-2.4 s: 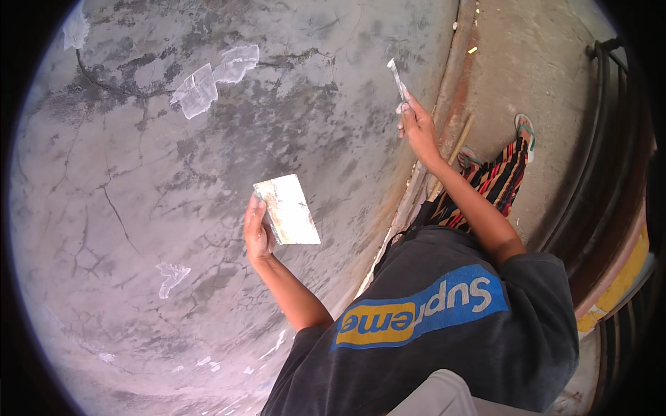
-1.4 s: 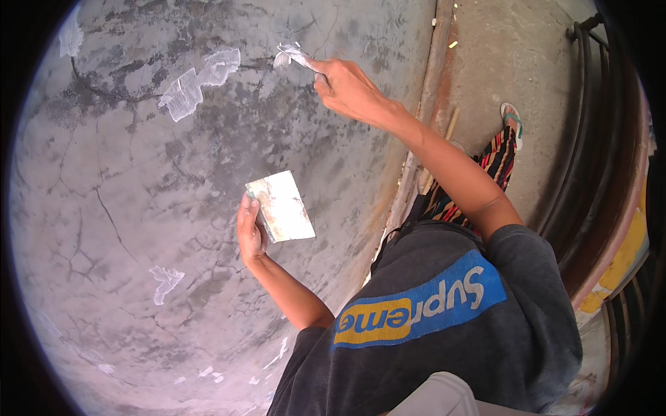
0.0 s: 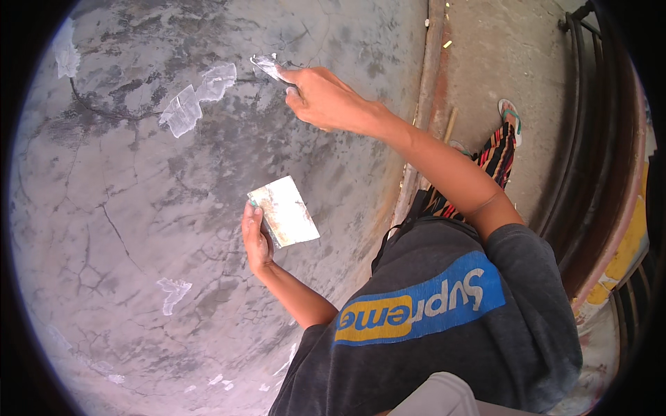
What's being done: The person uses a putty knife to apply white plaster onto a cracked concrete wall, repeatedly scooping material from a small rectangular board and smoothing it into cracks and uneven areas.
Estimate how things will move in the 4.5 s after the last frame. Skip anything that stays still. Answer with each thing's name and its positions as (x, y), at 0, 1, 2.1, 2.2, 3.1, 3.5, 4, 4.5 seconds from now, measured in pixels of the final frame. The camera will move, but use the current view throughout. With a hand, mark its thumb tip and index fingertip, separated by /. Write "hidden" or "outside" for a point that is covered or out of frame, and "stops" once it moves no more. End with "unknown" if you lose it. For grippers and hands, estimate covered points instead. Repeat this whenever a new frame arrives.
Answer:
putty knife with wooden handle: (283, 78) (302, 89) (333, 72) (331, 77) (344, 89) (331, 111) (307, 130) (323, 112)
right hand: (299, 98)/(285, 79) (302, 111)/(299, 81) (335, 79)/(325, 67) (334, 85)/(324, 72) (348, 98)/(337, 82) (336, 117)/(324, 101) (304, 141)/(305, 117) (326, 124)/(320, 109)

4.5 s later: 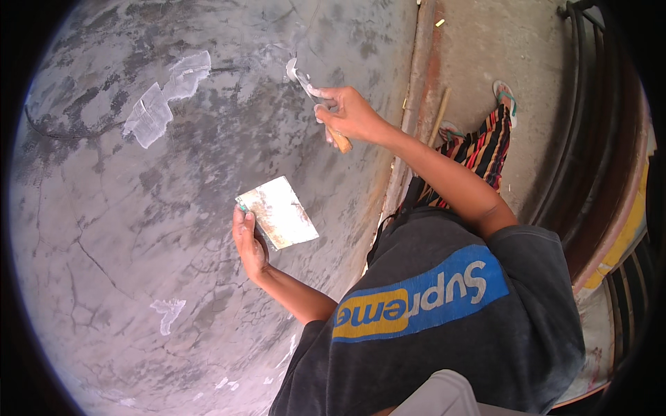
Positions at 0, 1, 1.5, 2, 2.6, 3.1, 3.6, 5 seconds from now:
putty knife with wooden handle: (315, 99) (342, 39) (342, 36) (341, 36) (350, 19) (335, 24) (350, 65) (337, 83)
right hand: (319, 113)/(311, 95) (346, 53)/(335, 31) (351, 33)/(331, 20) (342, 43)/(339, 26) (355, 31)/(347, 21) (346, 40)/(337, 20) (360, 72)/(341, 54) (348, 91)/(331, 72)

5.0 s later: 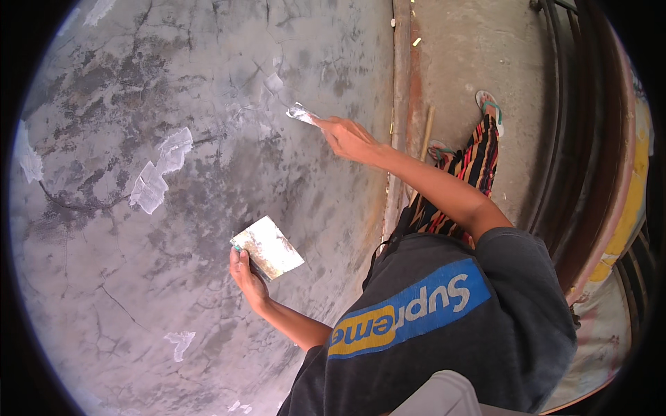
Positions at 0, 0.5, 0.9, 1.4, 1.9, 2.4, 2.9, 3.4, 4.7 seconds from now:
putty knife with wooden handle: (317, 123) (317, 114) (314, 100) (303, 89) (306, 85) (315, 60) (321, 56) (326, 43) (314, 74)
right hand: (328, 130)/(311, 113) (323, 115)/(310, 105) (322, 100)/(311, 86) (308, 96)/(301, 79) (313, 82)/(304, 73) (320, 67)/(311, 56) (326, 66)/(317, 54) (328, 57)/(320, 49) (318, 82)/(313, 68)

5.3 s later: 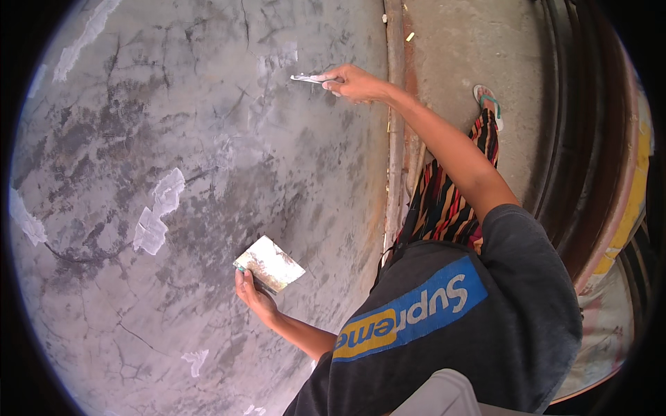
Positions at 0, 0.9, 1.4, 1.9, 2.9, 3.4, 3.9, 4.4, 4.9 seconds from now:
putty knife with wooden handle: (323, 80) (319, 86) (332, 82) (327, 73) (294, 88) (266, 89) (289, 82) (301, 94) (303, 64)
right hand: (325, 82)/(316, 73) (324, 91)/(317, 80) (333, 81)/(326, 71) (328, 72)/(318, 59) (297, 93)/(290, 80) (260, 97)/(264, 82) (287, 84)/(283, 69) (300, 94)/(294, 81) (302, 68)/(294, 57)

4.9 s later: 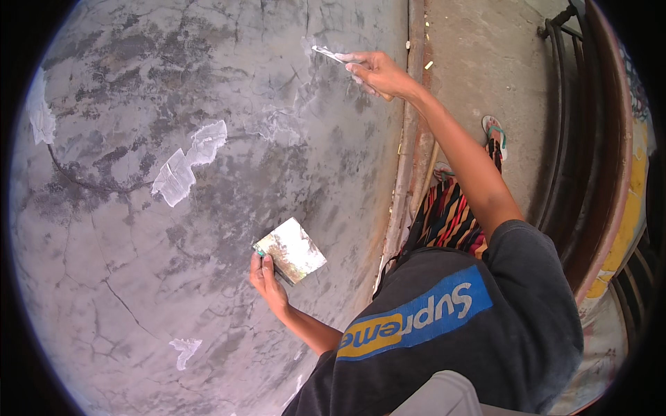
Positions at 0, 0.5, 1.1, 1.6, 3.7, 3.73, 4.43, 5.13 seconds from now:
putty knife with wooden handle: (348, 66) (340, 58) (418, 195) (437, 209) (450, 173) (447, 176) (428, 189) (416, 203)
plaster-covered rectangular board: (290, 251) (291, 254) (311, 239) (363, 198) (341, 203) (342, 202) (343, 215) (366, 216)
left hand: (266, 255)/(270, 251) (267, 258)/(270, 254) (286, 240)/(285, 227) (334, 210)/(335, 189) (310, 220)/(310, 196) (312, 220)/(311, 196) (318, 225)/(320, 200) (339, 221)/(341, 208)
right hand: (348, 68)/(339, 58) (343, 66)/(333, 56) (417, 192)/(407, 188) (427, 198)/(415, 210) (448, 163)/(436, 175) (448, 169)/(435, 180) (435, 182)/(418, 192) (444, 197)/(432, 189)

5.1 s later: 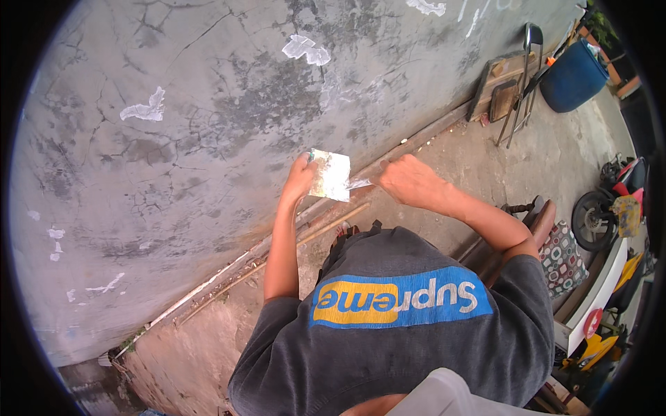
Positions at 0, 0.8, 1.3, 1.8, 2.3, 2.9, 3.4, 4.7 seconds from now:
putty knife with wooden handle: (373, 181) outside outside outside (314, 5) outside (326, 11) (276, 39)
plaster-covered rectangular board: (329, 175) (222, 162) (224, 158) (228, 152) stops
left hand: (315, 162)/(319, 159) (206, 145)/(212, 149) (209, 144)/(210, 152) (213, 137)/(213, 146) stops
right hand: (388, 188)/(385, 182) (365, 20)/outside (346, 13)/outside (365, 6)/outside (312, 28)/(319, 9) (328, 7)/outside (325, 25)/(333, 7) (265, 50)/(286, 29)

